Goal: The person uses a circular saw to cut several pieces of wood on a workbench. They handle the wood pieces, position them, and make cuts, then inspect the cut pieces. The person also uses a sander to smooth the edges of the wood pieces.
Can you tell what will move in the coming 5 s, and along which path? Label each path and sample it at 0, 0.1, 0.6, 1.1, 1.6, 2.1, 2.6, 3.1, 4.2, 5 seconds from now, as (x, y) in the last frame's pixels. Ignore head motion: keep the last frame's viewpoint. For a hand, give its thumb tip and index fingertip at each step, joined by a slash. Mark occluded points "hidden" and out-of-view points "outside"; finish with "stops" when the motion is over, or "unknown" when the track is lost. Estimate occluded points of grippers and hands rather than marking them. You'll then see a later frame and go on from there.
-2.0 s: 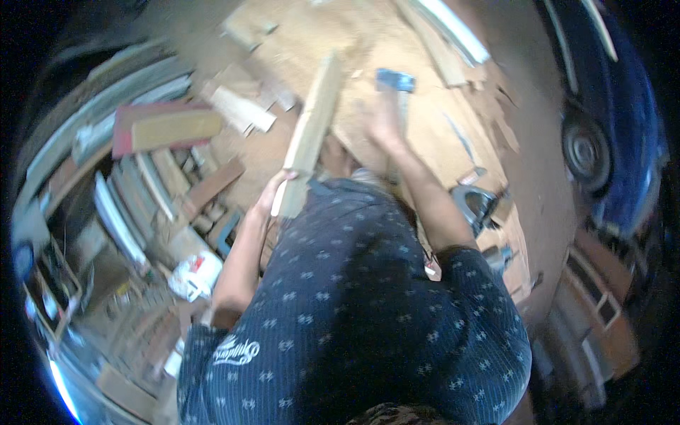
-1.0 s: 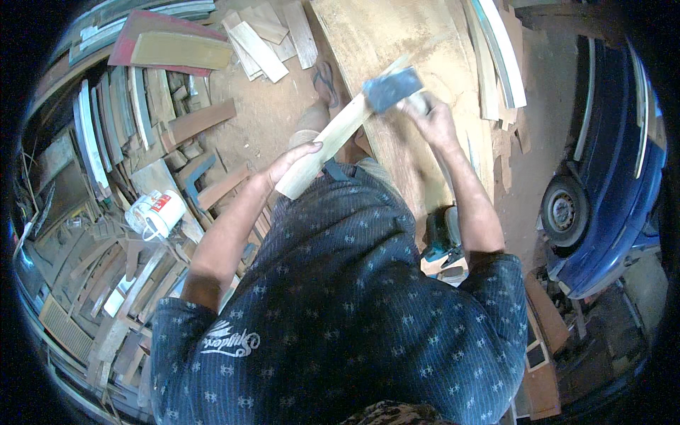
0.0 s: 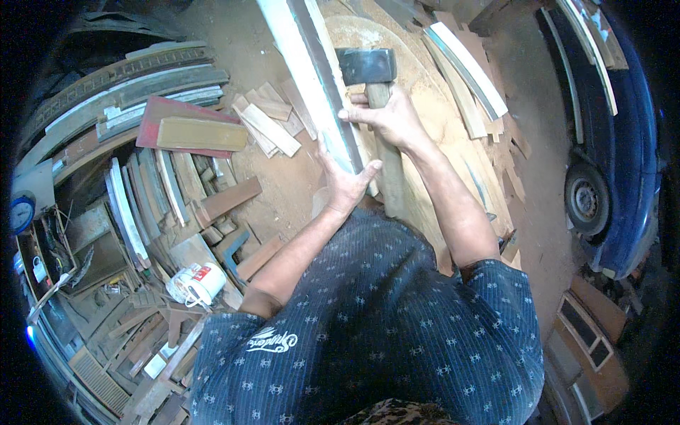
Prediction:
wooden plank with one white painted, dark-striped face: (317, 80) (313, 87) (320, 150) (361, 197) (362, 198) (364, 200) (364, 201) (364, 196) (377, 196) (376, 193)
hatchet with wooden handle: (379, 112) (376, 106) (405, 147) (408, 201) (402, 210) (401, 213) (390, 216) (383, 221) (398, 220) (408, 240)
left hand: (379, 166)/(324, 133) (381, 170)/(327, 131) (267, 152)/(250, 143) (334, 249)/(337, 221) (324, 254)/(333, 231) (331, 256)/(335, 232) (333, 256)/(337, 231) (328, 253)/(332, 232) (341, 247)/(355, 229) (340, 254)/(351, 227)
right hand: (344, 112)/(354, 93) (346, 119)/(354, 90) (392, 150)/(401, 136) (408, 204)/(413, 196) (405, 216)/(414, 206) (405, 216)/(411, 207) (402, 228)/(401, 208) (395, 227)/(392, 208) (408, 230)/(410, 218) (415, 240)/(413, 221)

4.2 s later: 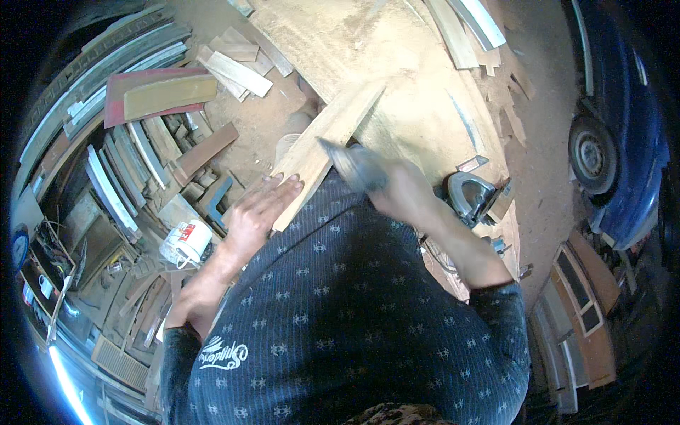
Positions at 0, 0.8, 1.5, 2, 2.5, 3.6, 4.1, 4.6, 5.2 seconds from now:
wooden plank with one white painted, dark-striped face: (322, 146) (317, 145) (300, 151) (214, 169) (159, 183) (102, 246) (101, 247) (137, 199) (249, 86)
hatchet with wooden handle: (359, 168) (366, 196) (382, 151) (418, 96) stops
left hand: (283, 210)/(297, 188) (285, 217)/(291, 187) (282, 210)/(288, 185) (220, 225)/(209, 203) (198, 239)/(185, 225) (154, 248)/(141, 248) (148, 255)/(136, 242) (151, 253)/(123, 246) (203, 156)/(212, 137)
right hand: (365, 183)/(370, 167) (367, 200)/(363, 177) (388, 159)/(394, 151) (363, 81)/(364, 70) (336, 78)/(336, 75) (173, 201)/(184, 196) (170, 58)/(179, 70) (231, 45)/(190, 47) (278, 83)/(281, 73)

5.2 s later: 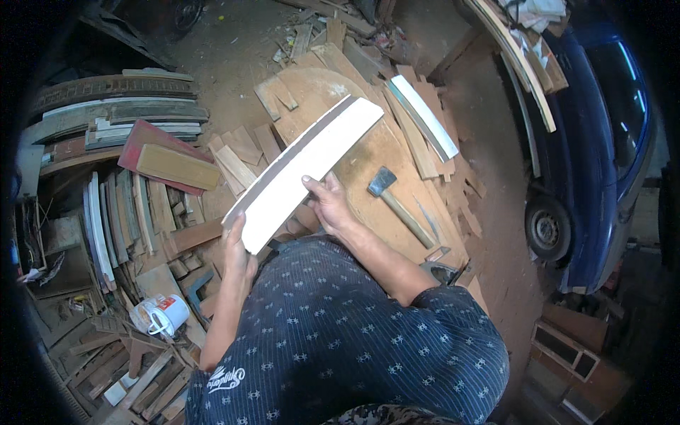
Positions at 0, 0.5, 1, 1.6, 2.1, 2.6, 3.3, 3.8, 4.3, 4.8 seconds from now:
wooden plank with one white painted, dark-striped face: (301, 168) (359, 149) (372, 154) (426, 118) stops
thick wooden board with a rough end: (208, 306) (208, 306) (208, 306) (208, 306) (208, 306) (210, 299) (218, 300) (226, 301) (304, 170) (304, 132)
left hand: (241, 212)/(247, 202) (313, 217)/(326, 240) (339, 217)/(337, 214) (256, 277)/(257, 281) (258, 322)/(260, 320) (220, 305)/(215, 306) (235, 302)/(229, 295) (252, 336)/(250, 326) (254, 294)/(246, 285) (261, 303)/(260, 303)
right hand: (309, 175)/(308, 169) (355, 144)/(345, 149) (381, 149)/(388, 139) (411, 164)/(418, 165) (363, 199)/(370, 191) (392, 324)/(399, 320) (326, 334)/(333, 330) (250, 294)/(252, 290) (325, 212)/(338, 202) (319, 168)/(330, 158)

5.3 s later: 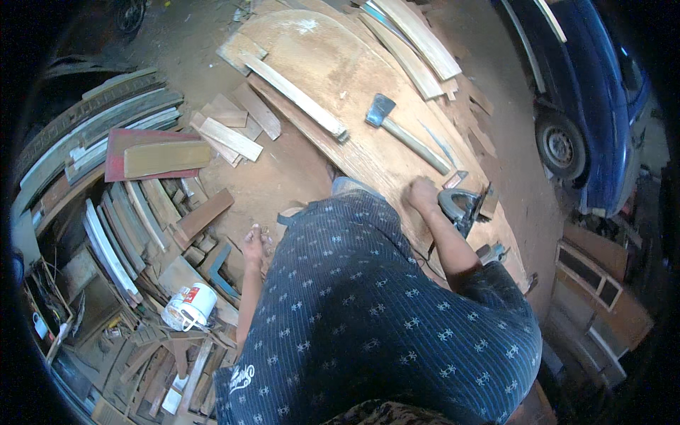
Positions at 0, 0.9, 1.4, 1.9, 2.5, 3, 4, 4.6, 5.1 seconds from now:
teal circular saw: (464, 209) (480, 218) (405, 217) (376, 199) (367, 178) (356, 168) (348, 157) (337, 147) (329, 140)
left hand: (261, 226)/(263, 231) (263, 191)/(260, 190) (376, 159)/(367, 171) (353, 165)/(348, 168) (344, 154)/(337, 151) (336, 147)/(330, 146) (328, 140)/(323, 143) (317, 133)/(313, 136) (308, 129)/(305, 129)
right hand: (409, 191)/(415, 185) (460, 212)/(467, 211) (413, 238)/(422, 227) (381, 235)/(389, 212) (364, 201)/(374, 191) (353, 192)/(363, 183) (351, 185)/(357, 173) (339, 176)/(344, 166) (330, 169)/(334, 159)

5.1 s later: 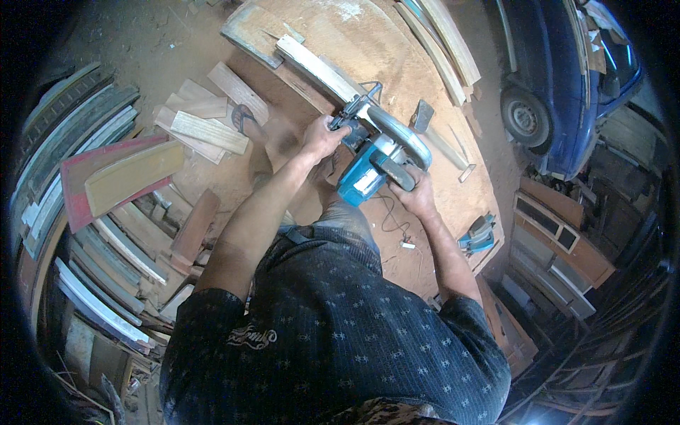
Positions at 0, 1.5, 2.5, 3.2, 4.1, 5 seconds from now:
thick wooden board with a rough end: (325, 74) (325, 74) (325, 74) (325, 74) (325, 74) (363, 121)
teal circular saw: (380, 149) (344, 116) (313, 94) (291, 77) (425, 152) (401, 250)
left hand: (346, 130)/(338, 129) (313, 99)/(304, 102) (284, 78)/(278, 81) (257, 60)/(253, 65) (251, 211)/(260, 204) (378, 161)/(398, 154)
right hand: (391, 185)/(393, 172) (356, 153)/(359, 144) (320, 130)/(326, 120) (281, 109)/(298, 97) (426, 189)/(435, 179) (390, 262)/(399, 253)

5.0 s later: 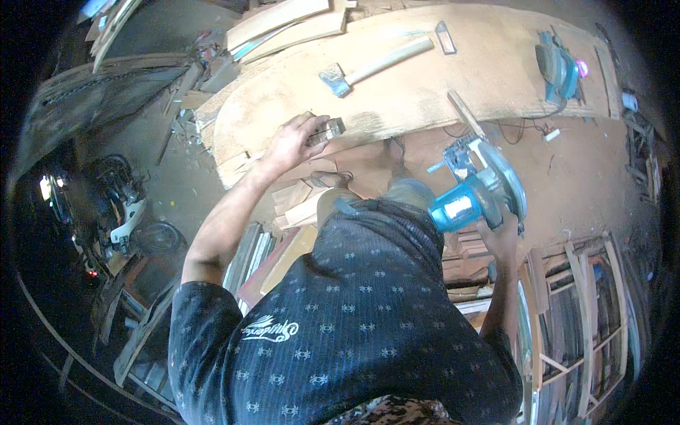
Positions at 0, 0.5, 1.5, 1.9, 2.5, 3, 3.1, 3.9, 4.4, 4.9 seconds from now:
thick wooden board with a rough end: (324, 132) (303, 106) (292, 133) (285, 138) stops
teal circular saw: (478, 188) (443, 144) (397, 129) (364, 114) (359, 112) (351, 114) (350, 114) (335, 120) (324, 127) (311, 133)
left hand: (316, 136)/(320, 115) (249, 142)/(251, 122) (248, 154)/(242, 140) (341, 124)/(347, 131) (339, 128)/(341, 135) (335, 131)/(337, 138) (335, 132)/(336, 139) (320, 137)/(323, 143) (311, 143)/(313, 148) (298, 148)/(300, 154)
right hand: (479, 213)/(483, 195) (456, 181)/(462, 164) (405, 155)/(417, 144) (373, 135)/(377, 121) (367, 119)/(369, 111) (362, 120)/(361, 111) (360, 121)/(358, 112) (347, 126)/(344, 119) (334, 135)/(331, 125) (323, 141)/(320, 130)

